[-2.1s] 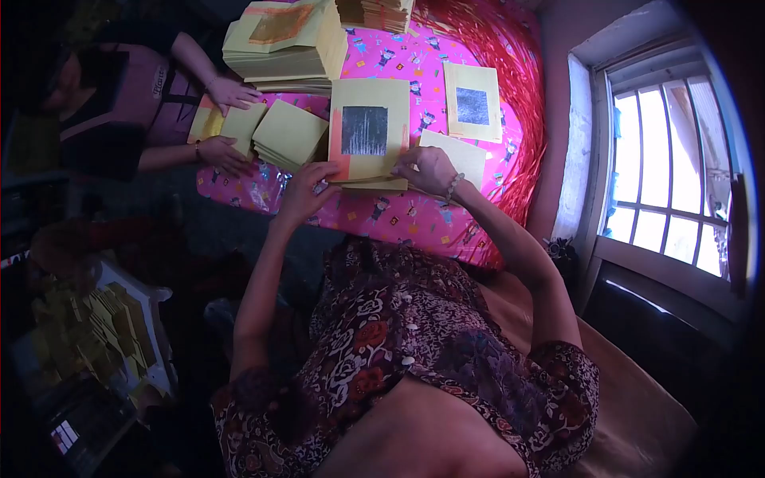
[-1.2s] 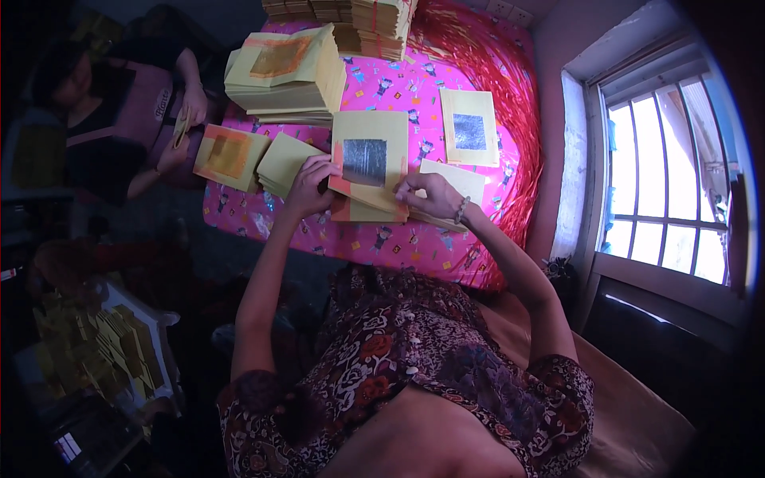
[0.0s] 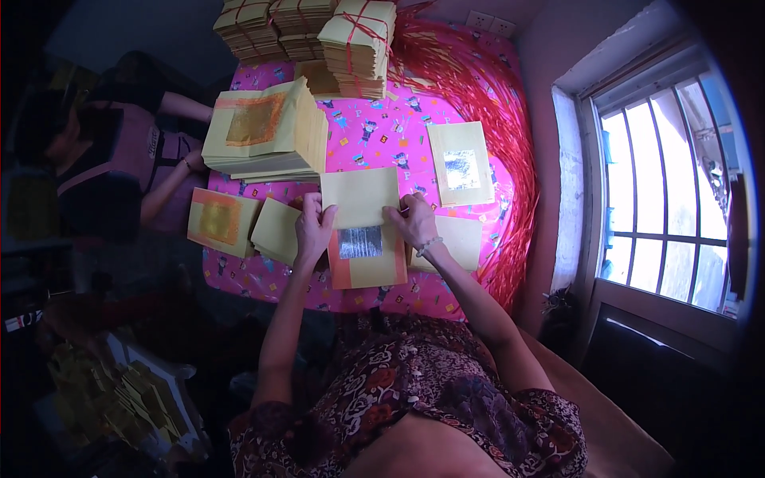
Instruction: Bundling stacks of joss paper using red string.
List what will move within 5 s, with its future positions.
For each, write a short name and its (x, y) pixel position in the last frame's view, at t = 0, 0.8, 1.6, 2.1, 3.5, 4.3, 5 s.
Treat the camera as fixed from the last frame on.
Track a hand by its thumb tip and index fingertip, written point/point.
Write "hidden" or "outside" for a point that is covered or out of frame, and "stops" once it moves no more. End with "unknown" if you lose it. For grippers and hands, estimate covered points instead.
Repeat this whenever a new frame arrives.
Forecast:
yellow joss paper sheet with silver foil: (360, 198) (360, 195) (357, 193) (356, 188) (435, 239) (439, 238) (454, 238)
left hand: (334, 206)/(323, 200) (354, 211)/(341, 206) (361, 217)/(339, 211) (334, 203)/(308, 198) (437, 269)/(435, 236) (435, 266)/(436, 236) (394, 291)/(382, 279)
right hand: (388, 211)/(404, 212) (388, 211)/(398, 205) (378, 220)/(385, 211) (378, 219)/(378, 215) (458, 252)/(471, 246) (465, 226)/(477, 230) (387, 213)/(385, 201)

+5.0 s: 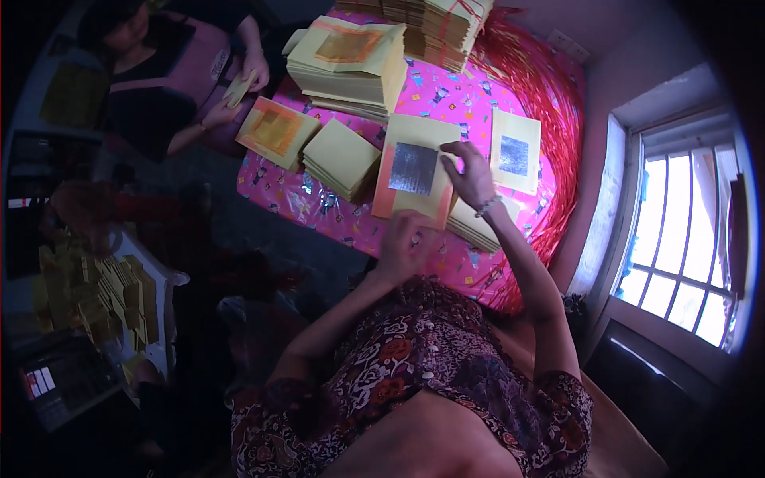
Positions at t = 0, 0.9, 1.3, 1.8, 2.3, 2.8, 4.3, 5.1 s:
thick stack of folded yellow joss paper: (342, 159) (328, 161) (373, 160) (512, 200) (537, 205) (499, 204) (494, 211) (493, 213)
left hand: (432, 234)/(425, 217) (332, 173)/(319, 169) (362, 176)/(345, 143) (503, 211)/(491, 164) (529, 217)/(536, 166) (465, 161)/(457, 144) (484, 199)/(470, 192) (473, 180)/(466, 180)
right hand: (445, 160)/(445, 149) (343, 186)/(341, 169) (394, 181)/(427, 130) (509, 222)/(523, 190) (540, 221)/(556, 165) (524, 196)/(510, 189) (507, 208)/(490, 211) (510, 173)/(488, 180)

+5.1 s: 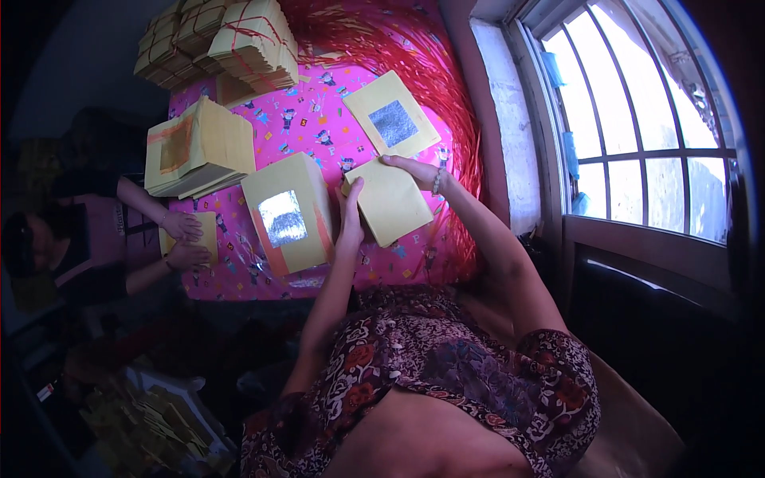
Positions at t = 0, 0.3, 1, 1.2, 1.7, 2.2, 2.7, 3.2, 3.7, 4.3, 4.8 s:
thick stack of folded yellow joss paper: (391, 202) (390, 202) (382, 205) (382, 206) (379, 204) (377, 209) (374, 211) (375, 205) stops
left hand: (357, 181)/(357, 180) (362, 182)/(370, 179) (350, 200)/(370, 195) (357, 204)/(376, 198) (350, 209)/(369, 201) (320, 194)/(348, 181) (329, 191)/(349, 183) (308, 177)/(321, 170) (366, 135)/(368, 159) (366, 144)/(366, 164) (360, 141)/(365, 160)
right hand: (385, 156)/(373, 171) (377, 159)/(369, 172) (410, 163)/(390, 173) (407, 180)/(385, 186) (410, 181)/(391, 189) (394, 154)/(373, 172) (382, 154)/(359, 177) (432, 162)/(418, 168) (427, 216)/(399, 201) (421, 208)/(390, 189) (424, 208)/(393, 190)

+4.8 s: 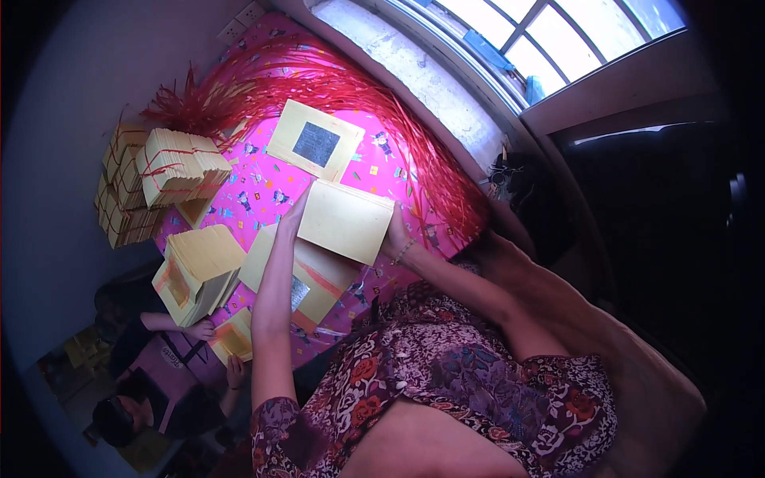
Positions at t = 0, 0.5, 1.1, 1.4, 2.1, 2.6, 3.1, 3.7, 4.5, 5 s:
thick stack of folded yellow joss paper: (347, 221) (352, 216) (352, 216) (352, 216) (352, 216) (352, 216) (352, 216) (363, 206) (355, 219) (355, 219)
red plastic string: hidden hidden (366, 165) (350, 181) (341, 213) (352, 209) (369, 213) (375, 199) (340, 204) (355, 187)
left hand: (302, 183)/(323, 191) (288, 181)/(286, 173) (307, 136)/(322, 125) (297, 141)/(310, 128) (308, 255)/(312, 240) (334, 242)/(337, 229) (348, 234)/(355, 231) (348, 219)/(353, 207) (340, 219)/(346, 216) (355, 202)/(354, 186)
right hand: (397, 197)/(362, 200) (405, 163)/(423, 154) (390, 177)/(393, 172) (357, 187)/(351, 190) (355, 159)/(361, 169) (351, 173)/(359, 177) (360, 183)/(370, 183) (368, 175)/(365, 174) (358, 177)/(356, 177) (357, 181)/(359, 176)

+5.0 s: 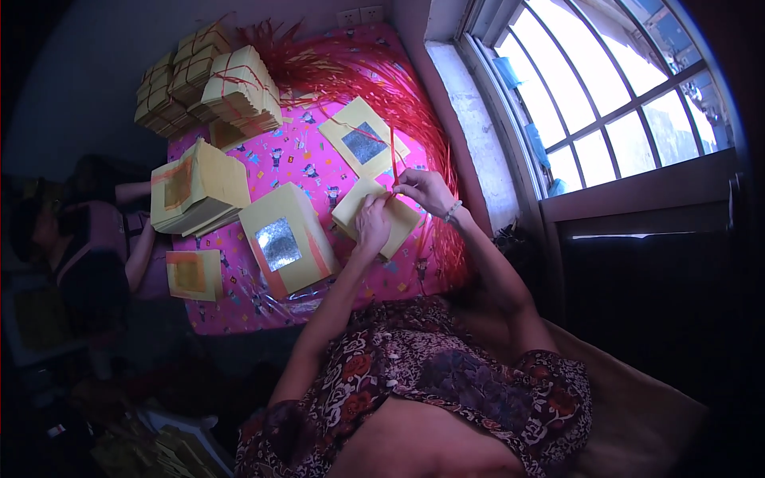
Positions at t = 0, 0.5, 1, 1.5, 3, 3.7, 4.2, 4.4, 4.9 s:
thick stack of folded yellow joss paper: (380, 219) (380, 219) (380, 219) (380, 219) (380, 219) (378, 218) (398, 193) (391, 201) (391, 210)
red plastic string: (390, 195) (386, 198) (380, 205) (374, 213) (363, 222) (360, 221) (374, 210) (394, 201) (393, 209)
left hand: (381, 208)/(386, 195) (381, 195)/(386, 194) (359, 192)/(371, 191) (354, 191)/(363, 187) (343, 189)/(347, 196) (343, 183)/(351, 185) (347, 145)/(357, 139) (343, 157)/(361, 158) (334, 195)/(348, 195)
right hand: (399, 189)/(400, 186) (402, 180)/(406, 187) (399, 220)/(393, 227) (403, 241)/(397, 248) (403, 246)/(402, 254) (415, 228)/(411, 235) (439, 194)/(435, 200) (431, 196)/(429, 201) (434, 203)/(433, 207)

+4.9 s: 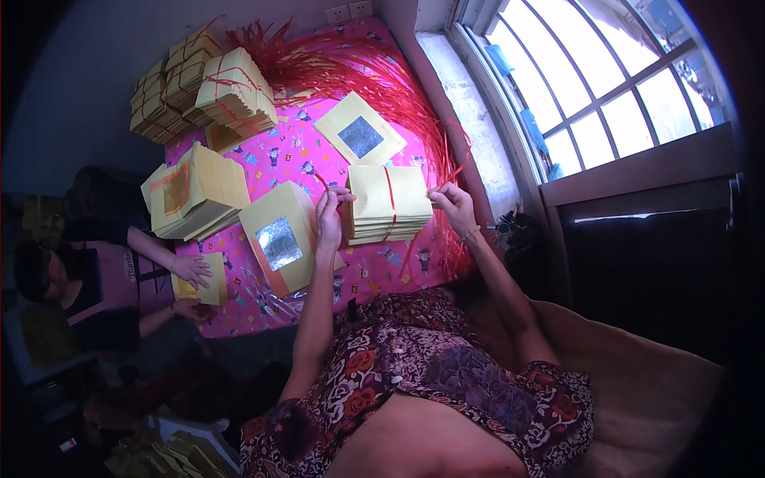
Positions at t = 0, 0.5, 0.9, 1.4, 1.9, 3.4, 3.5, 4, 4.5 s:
red plastic string: (392, 201) (380, 209) (356, 209) (353, 207) (344, 205) (349, 199) (348, 199) (351, 201) (360, 205)
left hand: (332, 190)/(346, 189) (330, 206)/(343, 207) (342, 204)/(353, 209) (344, 204)/(356, 206) (343, 203)/(354, 207) (347, 203)/(345, 199) (348, 203)/(346, 199) (345, 204)/(346, 202) (349, 205)/(351, 207)
right hand: (434, 193)/(433, 197) (406, 198)/(410, 193) (365, 212)/(367, 207) (363, 212)/(366, 206) (339, 203)/(347, 195) (356, 199)/(352, 194) (355, 197)/(356, 193) (365, 202)/(361, 196) (381, 202)/(379, 198)

